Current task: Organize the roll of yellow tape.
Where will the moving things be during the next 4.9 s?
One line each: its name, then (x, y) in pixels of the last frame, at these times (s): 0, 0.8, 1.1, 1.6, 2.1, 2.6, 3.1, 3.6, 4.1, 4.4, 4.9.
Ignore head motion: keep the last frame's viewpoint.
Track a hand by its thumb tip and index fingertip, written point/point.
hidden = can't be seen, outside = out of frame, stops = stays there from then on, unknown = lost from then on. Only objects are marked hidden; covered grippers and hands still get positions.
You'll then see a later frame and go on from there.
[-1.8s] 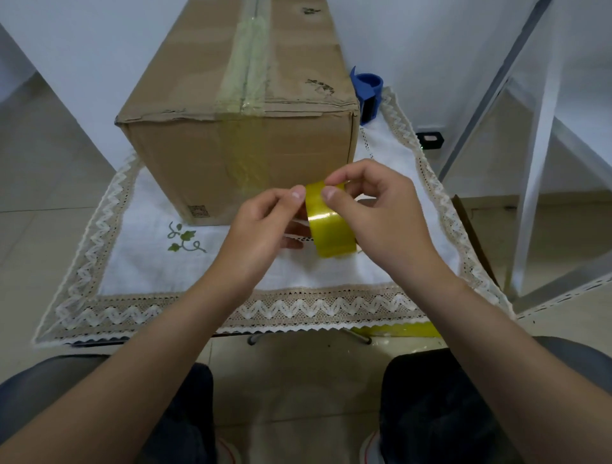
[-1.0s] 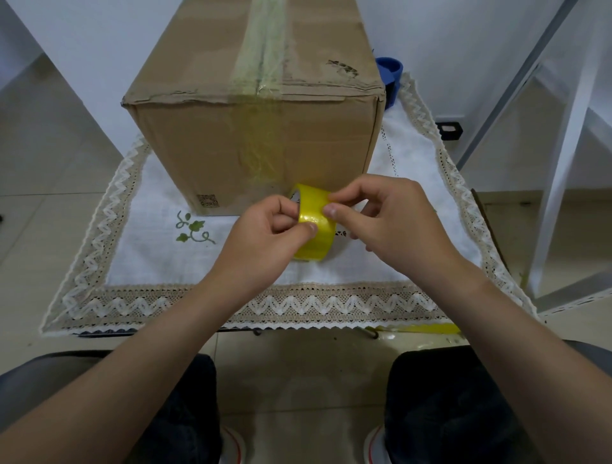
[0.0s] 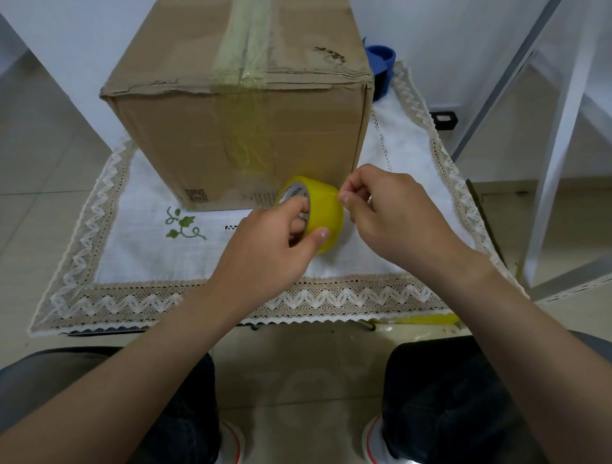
yellow tape roll: (312, 212) (312, 214) (313, 215) (310, 215) (315, 223) (320, 231) (327, 238) (330, 239) (327, 235) stops
left hand: (325, 228)/(312, 227) (333, 226)/(317, 232) (335, 224)/(307, 240) (331, 218)/(308, 239) (336, 219)/(304, 243) (325, 198)/(296, 235) (331, 195)/(327, 242) (332, 202)/(322, 238) (320, 197)/(312, 187) (316, 198)/(310, 192) (329, 196)/(323, 185)
right hand: (343, 193)/(342, 200) (343, 195)/(343, 202) (344, 191)/(344, 199) (331, 204)/(342, 206) (335, 193)/(334, 200) (340, 175)/(341, 182) (342, 167)/(343, 175) (338, 165)/(339, 174) (336, 177)/(342, 182) (339, 176)/(343, 179) (344, 184)/(331, 174)

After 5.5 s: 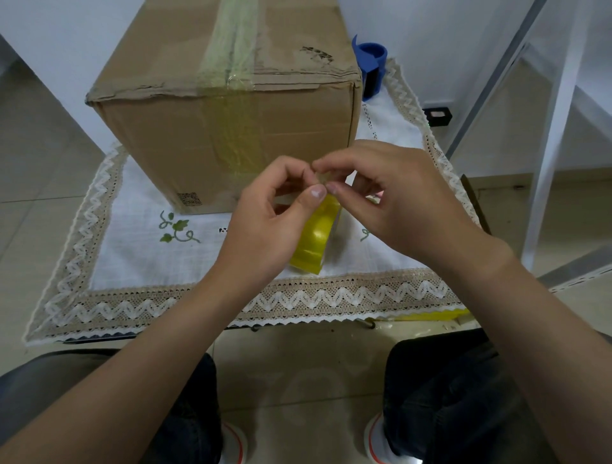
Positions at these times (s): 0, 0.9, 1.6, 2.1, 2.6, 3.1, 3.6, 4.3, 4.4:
left hand: (320, 189)/(317, 194) (310, 183)/(315, 183) (306, 182)/(309, 178) (308, 185)/(303, 172) (310, 180)/(311, 173) (298, 180)/(309, 176) (304, 181)/(306, 181) (325, 191)/(333, 220) (329, 204)/(337, 215)
right hand: (330, 181)/(318, 164) (334, 174)/(354, 154) (319, 186)/(316, 170) (314, 191)/(311, 179) (310, 196)/(308, 188) (316, 188)/(310, 190) (309, 195)/(307, 193) (326, 183)/(330, 189) (333, 176)/(335, 181)

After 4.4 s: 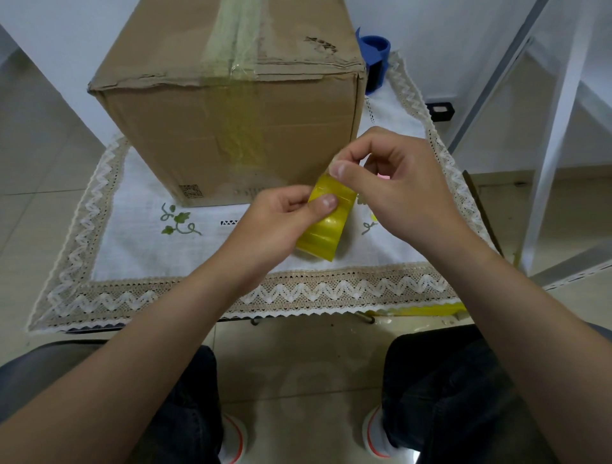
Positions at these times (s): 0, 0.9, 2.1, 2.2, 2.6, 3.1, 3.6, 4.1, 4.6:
yellow tape roll: (325, 218) (329, 196) (308, 198) (317, 200) (380, 171) (434, 149) (425, 157) (447, 160) (447, 160)
small pink cutter: (383, 177) (383, 177) (383, 177) (383, 177) (383, 177) (383, 177) (383, 177) (386, 180) (369, 179)
left hand: (331, 197)/(339, 208) (330, 200)/(331, 210) (298, 177)/(307, 204) (305, 177)/(310, 207) (296, 169)/(325, 202) (294, 181)/(311, 208) stops
right hand: (335, 168)/(338, 173) (322, 181)/(322, 190) (307, 181)/(314, 202) (310, 181)/(324, 202) (370, 154)/(387, 174) (422, 159)/(442, 175) (395, 160)/(425, 164) (377, 182)/(373, 177) (372, 160)/(383, 151)

